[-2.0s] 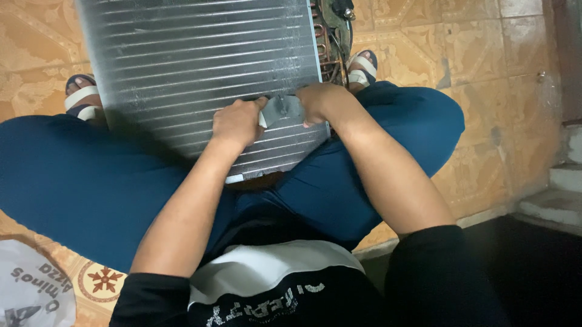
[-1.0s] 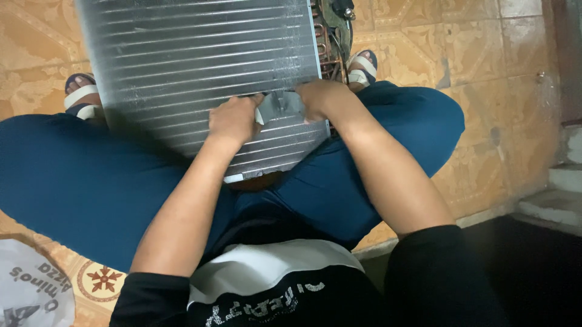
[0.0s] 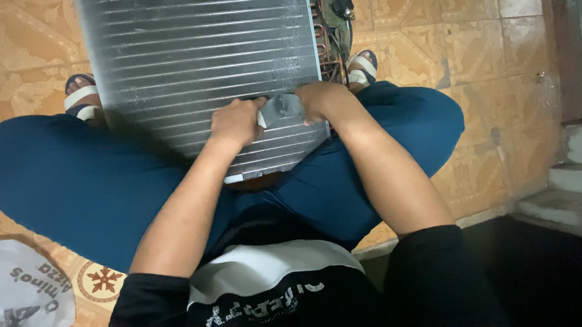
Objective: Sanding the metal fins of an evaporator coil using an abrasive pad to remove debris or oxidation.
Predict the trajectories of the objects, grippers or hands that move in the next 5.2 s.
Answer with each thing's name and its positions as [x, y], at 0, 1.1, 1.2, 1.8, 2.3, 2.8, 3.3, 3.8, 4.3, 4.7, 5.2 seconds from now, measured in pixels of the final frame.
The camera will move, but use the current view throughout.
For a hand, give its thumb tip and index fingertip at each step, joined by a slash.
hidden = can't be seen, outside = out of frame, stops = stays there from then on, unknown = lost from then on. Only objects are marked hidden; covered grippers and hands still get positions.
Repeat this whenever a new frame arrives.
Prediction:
flat gray scraping pad: [268, 111] [270, 113] [268, 109] [270, 113] [270, 114] [271, 114] [264, 108] [262, 106] [261, 102] stops
left hand: [260, 130]/[263, 105] [262, 132]/[266, 106] [258, 129]/[263, 103] [259, 132]/[264, 107] [258, 133]/[265, 109] [260, 133]/[265, 114] [248, 123]/[254, 110] [244, 121]/[250, 111] [248, 122]/[249, 97] [250, 122]/[249, 96] [244, 120]/[245, 95]
right hand: [310, 124]/[300, 102] [309, 126]/[303, 104] [308, 120]/[307, 106] [308, 125]/[310, 112] [310, 127]/[304, 106] [308, 127]/[307, 110] [305, 122]/[305, 105] [309, 121]/[314, 109] [302, 120]/[308, 103] [303, 119]/[307, 102] [312, 112]/[304, 86]

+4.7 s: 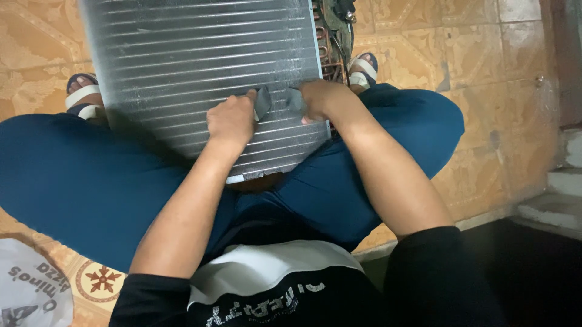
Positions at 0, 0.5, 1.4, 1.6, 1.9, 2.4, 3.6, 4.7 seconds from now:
left hand: [251, 123]/[251, 97] [245, 121]/[247, 96] [248, 119]/[247, 95] [257, 120]/[246, 96] [251, 115]/[251, 102] [261, 117]/[257, 107] [262, 118]/[257, 103] [260, 112]/[256, 102]
right hand: [303, 120]/[308, 103] [313, 113]/[306, 87] [318, 99]/[302, 81] [320, 95]/[313, 94] [321, 96]/[318, 100] [314, 99]/[316, 106] [304, 97]/[306, 99] [301, 101]/[309, 103]

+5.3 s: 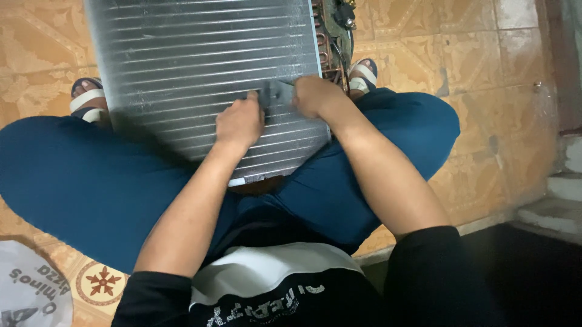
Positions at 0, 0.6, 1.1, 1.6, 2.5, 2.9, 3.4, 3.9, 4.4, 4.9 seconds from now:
flat gray scraping pad: [286, 93] [289, 95] [292, 96] [294, 96] [291, 102] [292, 103] [294, 101] [299, 87] [298, 87] [302, 75]
right hand: [294, 102]/[302, 98] [310, 102]/[310, 106] [313, 99]/[313, 104] [318, 101]/[316, 105] [305, 104]/[310, 104] [310, 102]/[312, 104] [311, 103]/[315, 106] [320, 99]/[316, 90] [319, 94]/[316, 91] [317, 81]/[318, 79]

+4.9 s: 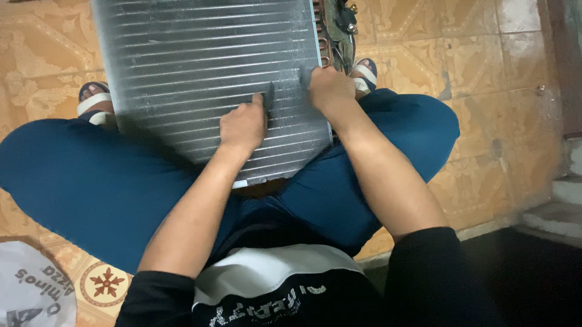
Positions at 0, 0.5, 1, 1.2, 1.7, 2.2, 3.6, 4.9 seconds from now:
flat gray scraping pad: [306, 78] [306, 77] [309, 71] [308, 71] [304, 76] [304, 76] [306, 79] [293, 100]
right hand: [320, 84]/[321, 82] [325, 86]/[323, 83] [327, 83]/[326, 77] [325, 83]/[324, 78] [324, 85]/[320, 79] [323, 85]/[320, 80] [322, 84]/[321, 83] [308, 104]/[313, 105]

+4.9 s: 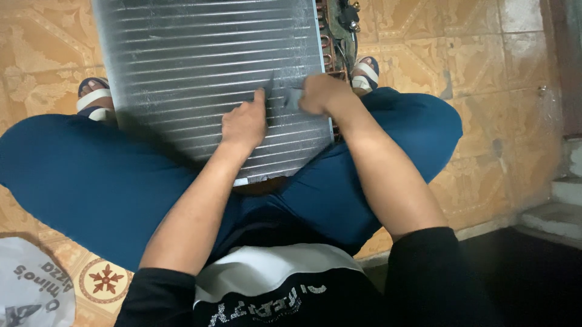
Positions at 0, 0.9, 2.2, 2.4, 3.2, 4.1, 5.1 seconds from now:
flat gray scraping pad: [269, 86] [269, 88] [277, 101] [277, 102] [282, 109] stops
flat gray scraping pad: [294, 98] [303, 99] [305, 103] [305, 105] [299, 110] stops
left hand: [252, 117]/[258, 96] [253, 117]/[258, 95] [269, 124]/[264, 110] [270, 124]/[264, 108] [274, 126]/[268, 113] stops
right hand: [309, 103]/[314, 103] [322, 97]/[323, 101] [324, 101]/[326, 104] [323, 98]/[326, 104] [312, 108]/[322, 119] stops

